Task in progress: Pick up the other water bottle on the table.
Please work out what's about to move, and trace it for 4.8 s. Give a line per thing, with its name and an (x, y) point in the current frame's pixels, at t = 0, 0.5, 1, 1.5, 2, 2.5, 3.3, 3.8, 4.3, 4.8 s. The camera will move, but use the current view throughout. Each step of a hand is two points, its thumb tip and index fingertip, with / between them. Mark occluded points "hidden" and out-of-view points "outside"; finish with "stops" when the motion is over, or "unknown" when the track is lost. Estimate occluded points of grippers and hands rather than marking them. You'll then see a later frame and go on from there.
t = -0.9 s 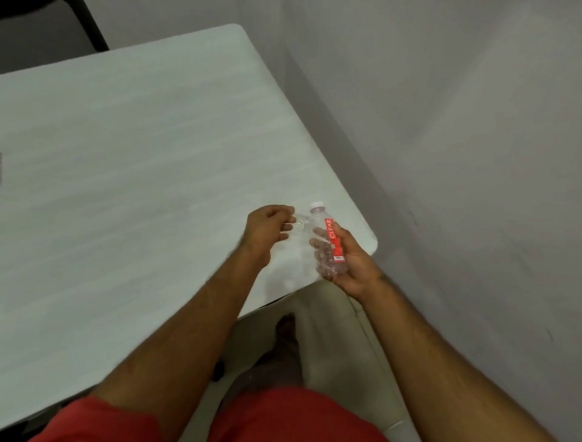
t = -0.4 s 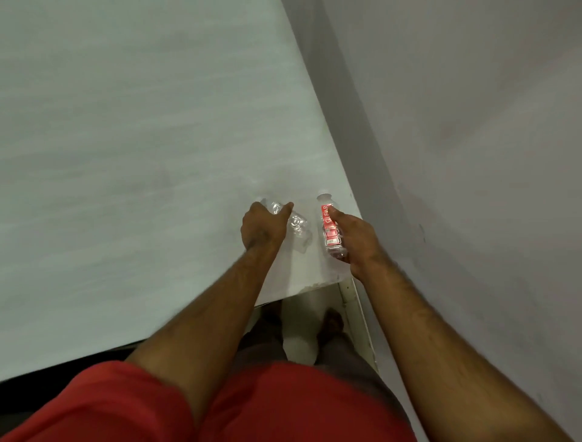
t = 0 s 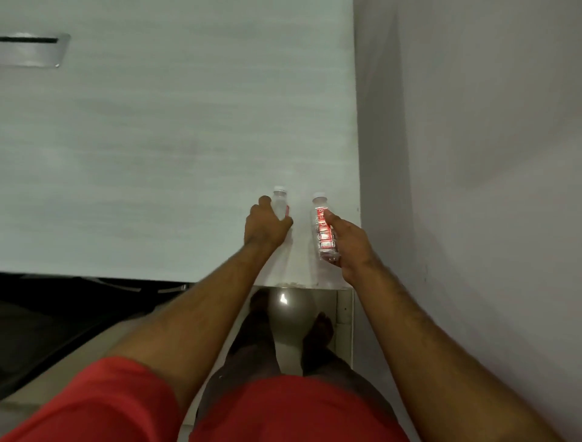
clear water bottle with red label: (325, 228) (188, 236) outside outside outside outside outside outside outside outside
clear water bottle with red label: (280, 212) (118, 252) outside outside outside outside outside outside outside outside
left hand: (292, 220)/(270, 204) (118, 241)/(120, 236) outside outside outside outside outside outside outside outside
right hand: (325, 210)/(321, 219) (170, 224)/(169, 230) outside outside outside outside outside outside outside outside

